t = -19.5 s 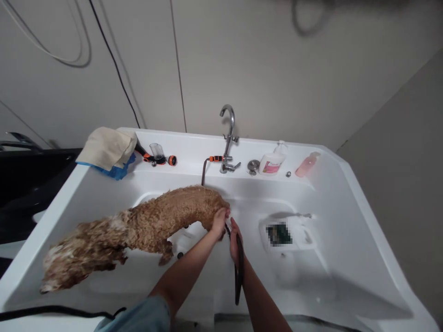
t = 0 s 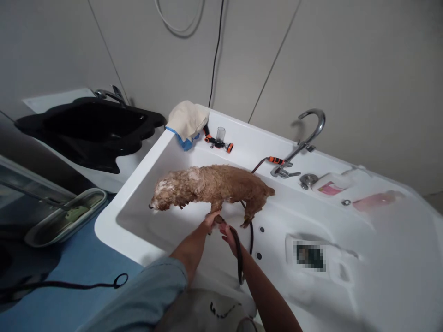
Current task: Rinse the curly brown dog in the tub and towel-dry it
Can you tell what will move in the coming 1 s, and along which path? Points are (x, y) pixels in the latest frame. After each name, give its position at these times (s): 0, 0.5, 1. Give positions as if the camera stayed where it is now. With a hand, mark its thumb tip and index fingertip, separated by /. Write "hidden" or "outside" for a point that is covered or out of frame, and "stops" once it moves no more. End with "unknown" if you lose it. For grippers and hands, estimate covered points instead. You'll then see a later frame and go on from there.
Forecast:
handheld sprayer with dark hose: (227, 228) (223, 224) (224, 206)
left hand: (219, 212)/(219, 215) (211, 208)/(213, 212) (209, 197)/(208, 201)
right hand: (228, 224)/(221, 225) (223, 223)/(216, 220) (223, 205)/(216, 200)

